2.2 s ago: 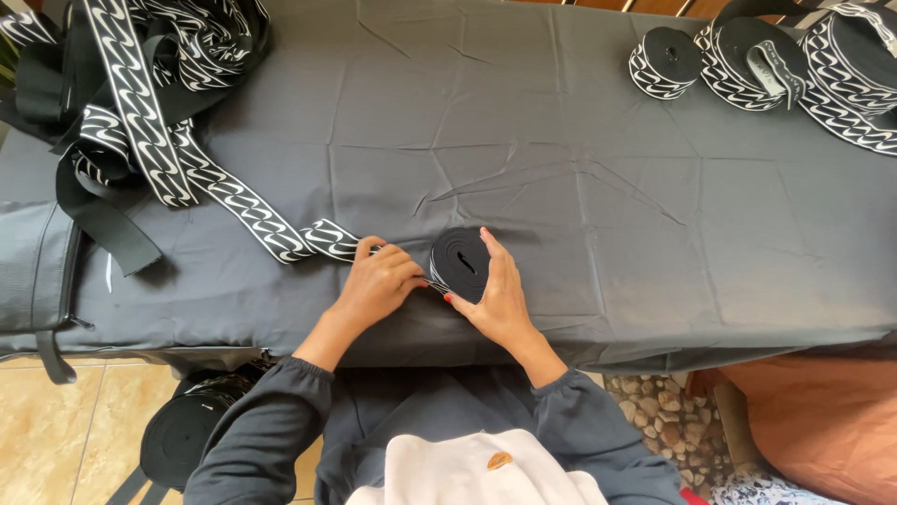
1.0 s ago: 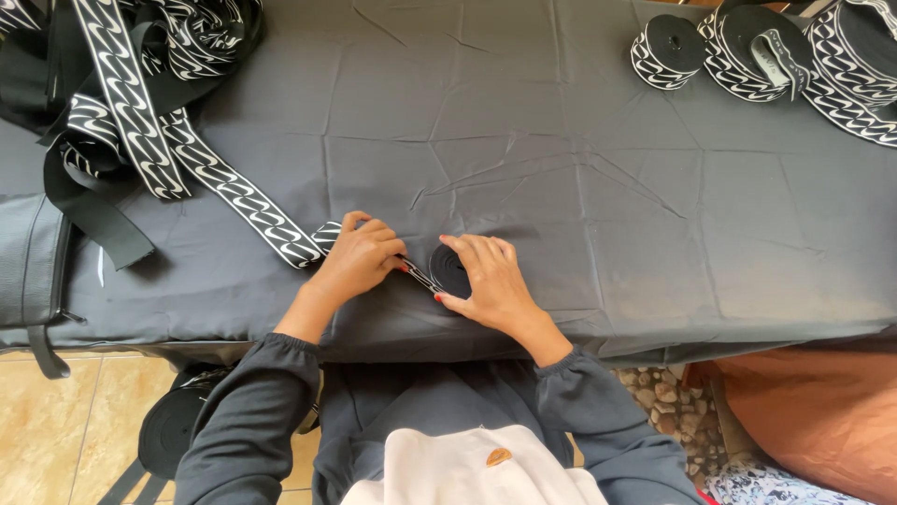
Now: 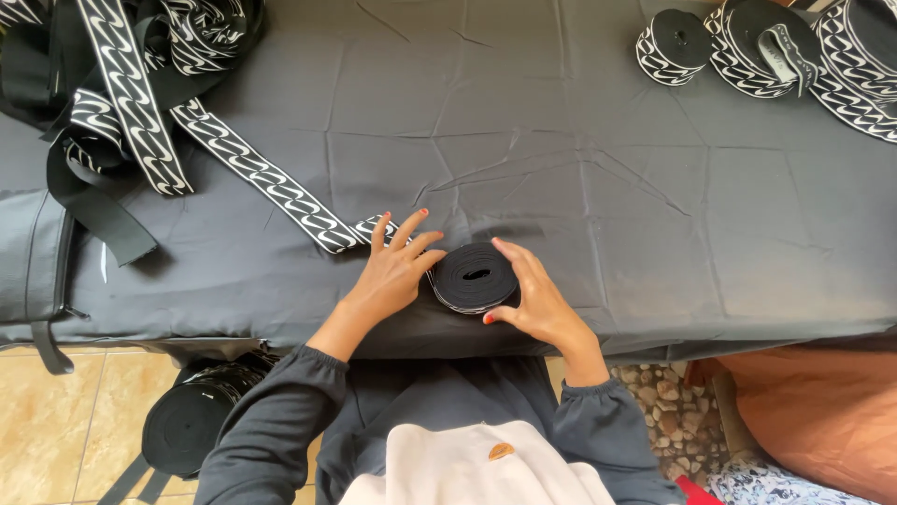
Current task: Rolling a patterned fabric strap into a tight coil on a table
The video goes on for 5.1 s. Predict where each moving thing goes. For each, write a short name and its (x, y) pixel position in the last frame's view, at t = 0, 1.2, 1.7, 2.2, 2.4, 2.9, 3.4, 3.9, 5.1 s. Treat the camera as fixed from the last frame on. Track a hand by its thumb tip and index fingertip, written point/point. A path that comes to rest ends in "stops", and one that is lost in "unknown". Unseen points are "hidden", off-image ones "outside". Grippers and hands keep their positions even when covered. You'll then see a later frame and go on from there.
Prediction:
coil of black and white patterned strap: (472, 278) (488, 251) (519, 251) (505, 256) (497, 254) (502, 247) (486, 258) (485, 258) (536, 261)
loose length of black and white patterned strap: (259, 175) (248, 242) (251, 229) (286, 128) (272, 54) (229, 154) (247, 161) (244, 169) (211, 197)
left hand: (428, 262)/(439, 257) (250, 251)/(256, 245) (254, 206)/(235, 185) (296, 142)/(296, 122) (269, 43)/(276, 11) (149, 153)/(153, 127) (336, 217)/(338, 221) (299, 304)/(315, 277) (95, 207)/(121, 179)
right hand: (485, 323)/(493, 239) (487, 289)/(501, 224) (507, 290)/(531, 214) (498, 295)/(518, 227) (492, 291)/(510, 224) (496, 282)/(517, 220) (485, 292)/(497, 231) (487, 294)/(496, 234) (535, 292)/(547, 234)

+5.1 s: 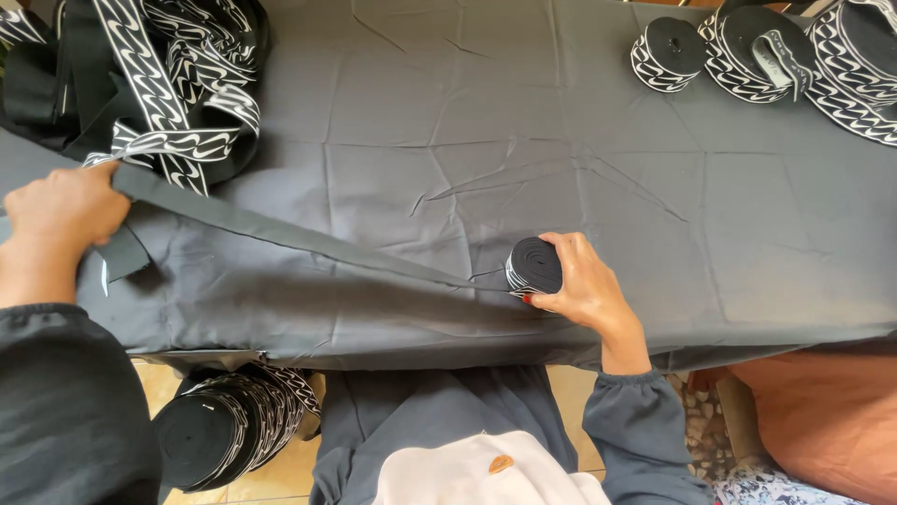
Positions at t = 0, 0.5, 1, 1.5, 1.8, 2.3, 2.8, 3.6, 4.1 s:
coil of black and white patterned strap: (534, 268) (511, 262) (496, 264) (491, 268) (487, 271) stops
loose length of black and white patterned strap: (210, 210) (227, 165) (242, 125) (259, 155) (267, 160) (266, 158) (270, 163) (263, 163) (267, 178)
right hand: (533, 299)/(544, 241) (515, 302)/(519, 236) (497, 301)/(504, 239) (493, 305)/(500, 244) (492, 307)/(493, 243) (466, 314)/(475, 242) (451, 297)/(466, 245) (527, 264)/(539, 247) (455, 318)/(510, 235)

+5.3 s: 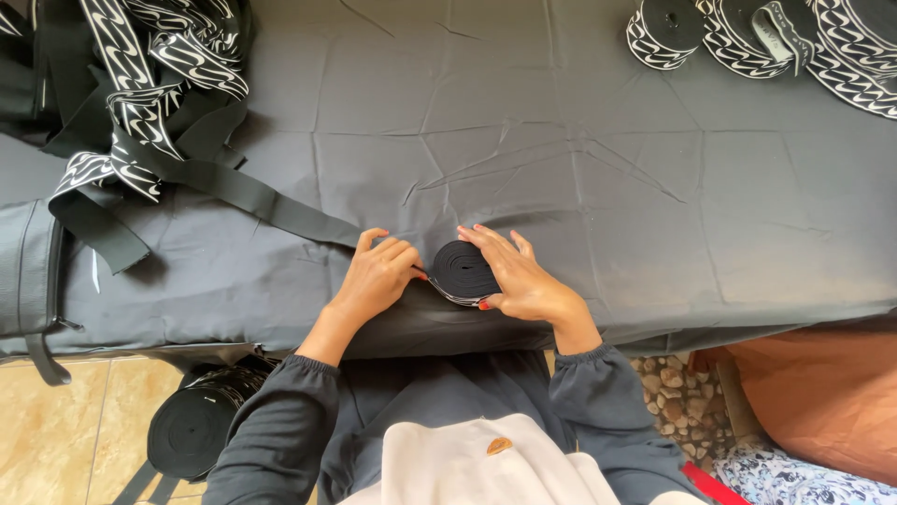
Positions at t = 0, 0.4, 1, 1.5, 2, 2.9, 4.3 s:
loose length of black and white patterned strap: (245, 194) (242, 193) (245, 193) (248, 194) (252, 187) (254, 183) (256, 149)
left hand: (425, 269)/(414, 268) (427, 270)/(443, 243) (429, 272)/(438, 246) (435, 284)/(433, 266) (448, 292)/(438, 275) (426, 277)/(442, 232) (425, 264)/(432, 243)
right hand: (483, 310)/(462, 233) (497, 306)/(470, 238) (453, 329)/(474, 242) (507, 292)/(524, 211) (453, 324)/(480, 231) (468, 305)/(511, 231) (474, 313)/(457, 225)

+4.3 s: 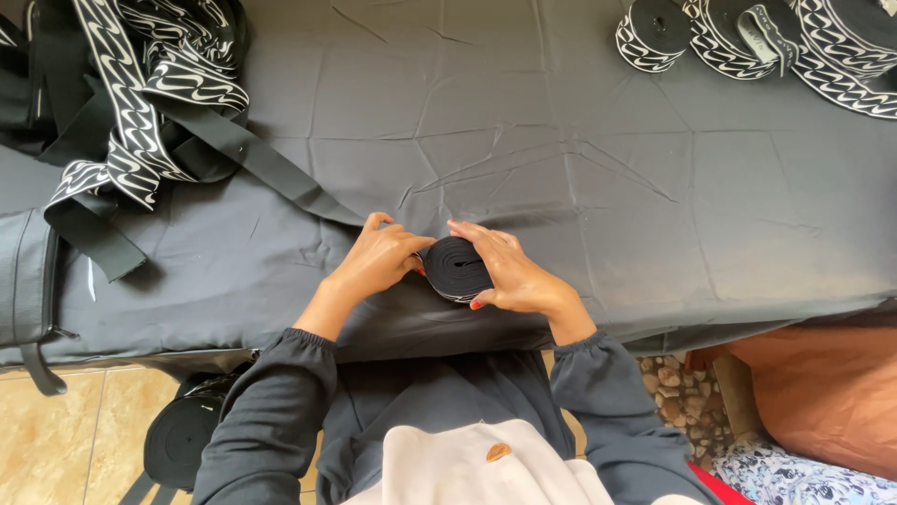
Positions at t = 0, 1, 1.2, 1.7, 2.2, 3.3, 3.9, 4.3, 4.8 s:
loose length of black and white patterned strap: (252, 154) (263, 163) (260, 177) (256, 181) (246, 176) (253, 185) (264, 203) (283, 212) (292, 199)
left hand: (421, 266)/(428, 245) (431, 289)/(433, 260) (451, 304)/(436, 292) (442, 295)/(434, 292) (412, 265)/(404, 262) (416, 271)/(422, 250) (430, 288)/(421, 278) (453, 289)/(442, 292) (408, 277)/(403, 281)
right hand: (471, 313)/(452, 227) (508, 287)/(515, 213) (509, 256)/(503, 218) (435, 315)/(474, 228) (460, 309)/(459, 229) (466, 322)/(485, 226) (517, 262)/(503, 210) (440, 319)/(477, 214) (457, 321)/(456, 226)

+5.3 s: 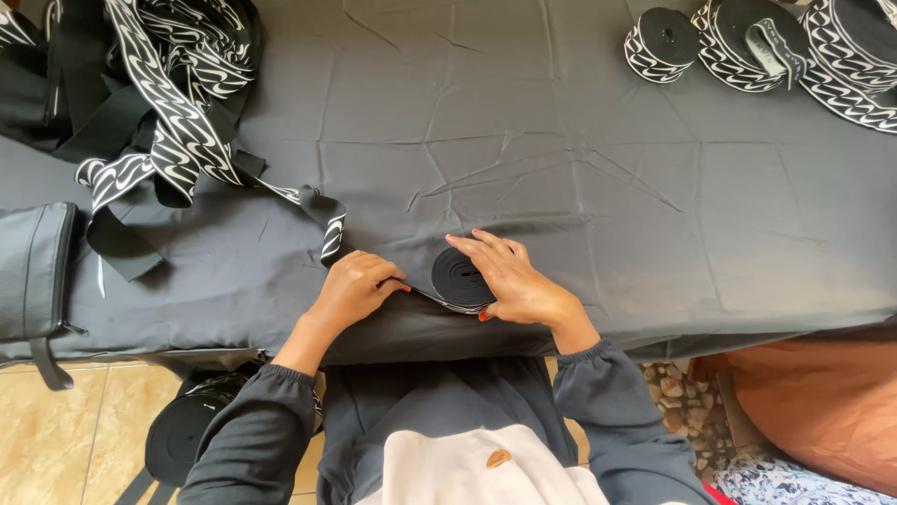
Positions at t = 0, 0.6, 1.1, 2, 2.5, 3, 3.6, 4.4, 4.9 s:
coil of black and white patterned strap: (464, 278) (458, 279) (459, 278) (474, 270) (475, 262) (477, 260) (481, 254) stops
loose length of black and white patterned strap: (301, 199) (306, 188) (305, 185) (313, 197) (319, 196) (301, 175) (289, 222) (287, 125) (267, 225)
left hand: (404, 279)/(396, 280) (423, 266)/(430, 254) (422, 266)/(436, 252) (437, 288)/(436, 278) (424, 277)/(436, 268) (364, 207)/(365, 200) (297, 282)/(313, 257) outside/(207, 27) (241, 192)/(179, 113)
right hand: (483, 324)/(451, 244) (457, 339)/(442, 243) (449, 340)/(462, 247) (473, 275)/(512, 220) (449, 301)/(481, 230) (455, 297)/(481, 233) (463, 288)/(490, 231) stops

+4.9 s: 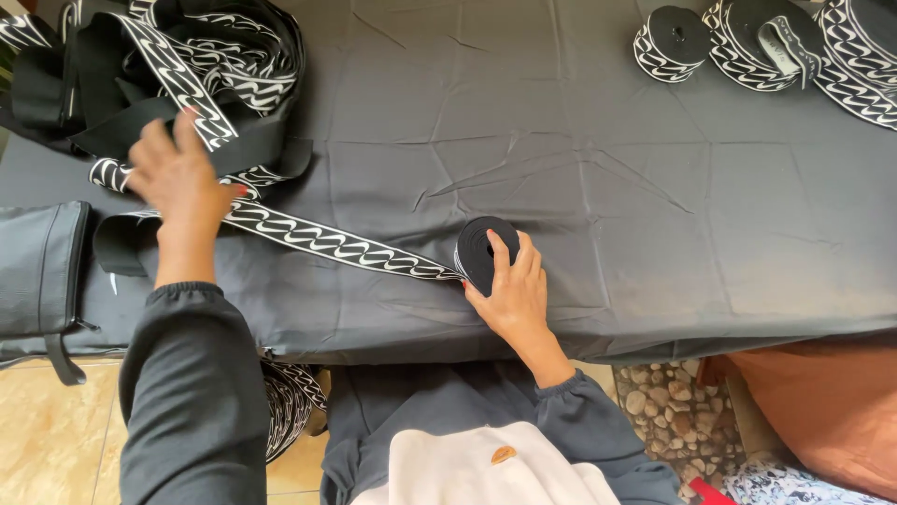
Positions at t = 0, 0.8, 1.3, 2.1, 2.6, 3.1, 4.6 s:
coil of black and white patterned strap: (488, 254) (488, 253) (487, 256) (486, 258) (469, 271) (474, 266) (477, 270)
loose length of black and white patterned strap: (273, 224) (273, 216) (247, 198) (249, 213) (254, 214) (256, 218) (261, 231)
left hand: (248, 191)/(187, 114) (259, 122)/(262, 118) (106, 96)/(130, 88) (443, 286)/(437, 271) (432, 274)/(422, 265) (430, 276)/(437, 247) (451, 301)/(439, 299)
right hand: (469, 284)/(494, 233) (472, 287)/(494, 234) (469, 286)/(492, 236) (473, 295)/(494, 236) (497, 308)/(465, 239) (439, 327)/(443, 246) (441, 327)/(498, 242)

